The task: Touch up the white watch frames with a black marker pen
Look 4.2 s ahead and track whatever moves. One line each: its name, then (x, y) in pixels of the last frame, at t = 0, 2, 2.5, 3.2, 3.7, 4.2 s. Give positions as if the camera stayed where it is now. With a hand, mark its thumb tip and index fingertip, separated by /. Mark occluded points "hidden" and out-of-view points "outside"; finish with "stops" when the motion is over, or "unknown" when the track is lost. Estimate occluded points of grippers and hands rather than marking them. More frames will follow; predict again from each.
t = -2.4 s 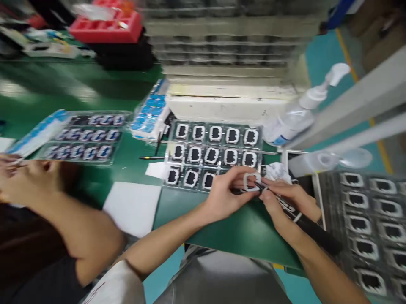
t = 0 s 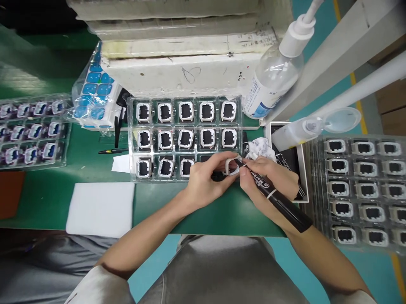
black marker pen: (275, 197) (285, 211) (286, 221) (281, 221) (275, 209) (272, 204)
left hand: (238, 173)/(238, 157) (249, 187)/(237, 158) (244, 181)/(234, 160) (243, 179)/(237, 160) (241, 177)/(240, 160) (237, 174)/(241, 160)
right hand: (240, 169)/(243, 171) (244, 177)/(245, 180) (244, 183)/(247, 188) (245, 181)/(246, 185) (242, 174)/(245, 177) (241, 171)/(244, 178)

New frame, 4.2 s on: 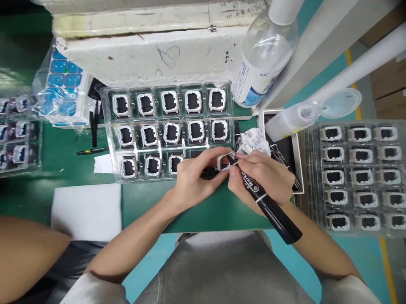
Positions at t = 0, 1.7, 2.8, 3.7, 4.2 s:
black marker pen: (265, 199) (277, 221) (276, 222) (279, 217) (284, 217)
white watch frame: (225, 162) (224, 161) (225, 163) (227, 167) (191, 162)
left hand: (229, 168)/(231, 153) (235, 176)/(231, 153) (232, 175)/(231, 155) (239, 183)/(237, 154) (203, 173)/(199, 148)
right hand: (231, 165)/(235, 172) (238, 183)/(239, 190) (239, 182)/(240, 189) (239, 180)/(238, 186) (244, 176)/(247, 182)

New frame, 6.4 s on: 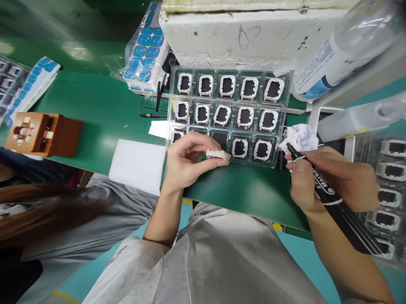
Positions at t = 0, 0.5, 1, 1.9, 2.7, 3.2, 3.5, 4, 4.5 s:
black marker pen: hidden (334, 203) (334, 204) (330, 192) (322, 191) (322, 191) (336, 201) (342, 230) (338, 225)
white watch frame: (218, 156) (224, 157) (234, 153) (272, 151) (271, 153) (271, 153) (270, 154) (275, 158) (279, 158)
left hand: (228, 166)/(214, 151) (236, 167)/(223, 152) (245, 161)/(231, 140) (277, 161)/(282, 142) (275, 162)/(280, 145) (276, 161)/(278, 145) (278, 167)/(277, 145) (280, 176)/(279, 149) (290, 186)/(287, 146)

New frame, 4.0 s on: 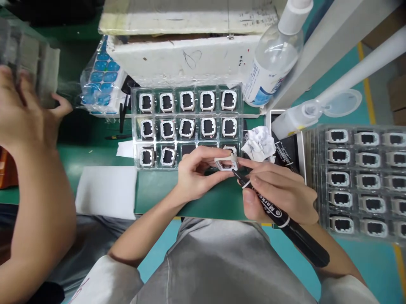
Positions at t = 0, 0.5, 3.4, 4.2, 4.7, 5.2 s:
black marker pen: (283, 220) (283, 215) (280, 199) (286, 224) hidden hidden
white watch frame: (226, 163) (228, 162) hidden (187, 153) stops
white watch frame: (168, 157) (168, 157) (195, 147) (224, 165) (226, 166) (226, 168)
left hand: (237, 178)/(228, 154) (244, 186)/(234, 150) (202, 161)/(193, 132) (232, 178)/(224, 158) (236, 182)/(223, 160) (234, 183)/(221, 161)
right hand: (235, 188)/(250, 193) (234, 179)/(246, 184) (246, 170)/(249, 174) (240, 186)/(242, 192) unknown

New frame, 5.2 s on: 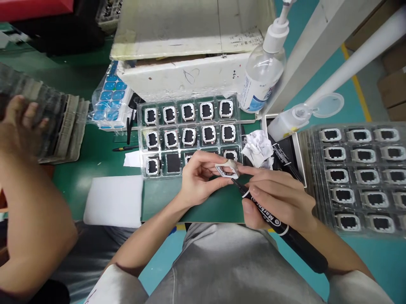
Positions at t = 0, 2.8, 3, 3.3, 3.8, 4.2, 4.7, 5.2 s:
black marker pen: hidden hidden (283, 212) (278, 195) (272, 193) (267, 194) (268, 193) (275, 189)
left hand: (235, 184)/(222, 163) (232, 184)/(227, 159) (240, 189)/(229, 158) (244, 187)/(234, 157) (241, 179)/(234, 157) (236, 175)/(235, 158) (237, 177)/(232, 158) (242, 184)/(230, 156)

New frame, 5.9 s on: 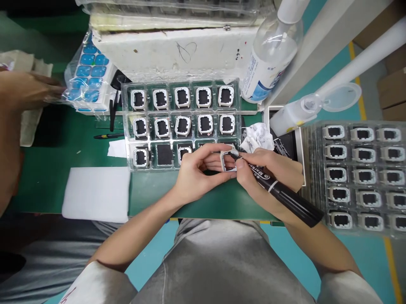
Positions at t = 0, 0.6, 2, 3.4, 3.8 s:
black marker pen: (275, 187) (271, 190) (284, 194) (301, 208) (298, 209)
white watch frame: (230, 160) (228, 161) (227, 159) (231, 169) (230, 168)
left hand: (241, 180)/(233, 152) (236, 174)/(233, 152) (237, 177)/(228, 149) (239, 186)/(233, 156) (239, 186)/(234, 156)
right hand: (239, 159)/(242, 165) (237, 161)/(239, 166) (240, 165)/(240, 171) (248, 179)/(241, 179) (246, 173)/(246, 185)

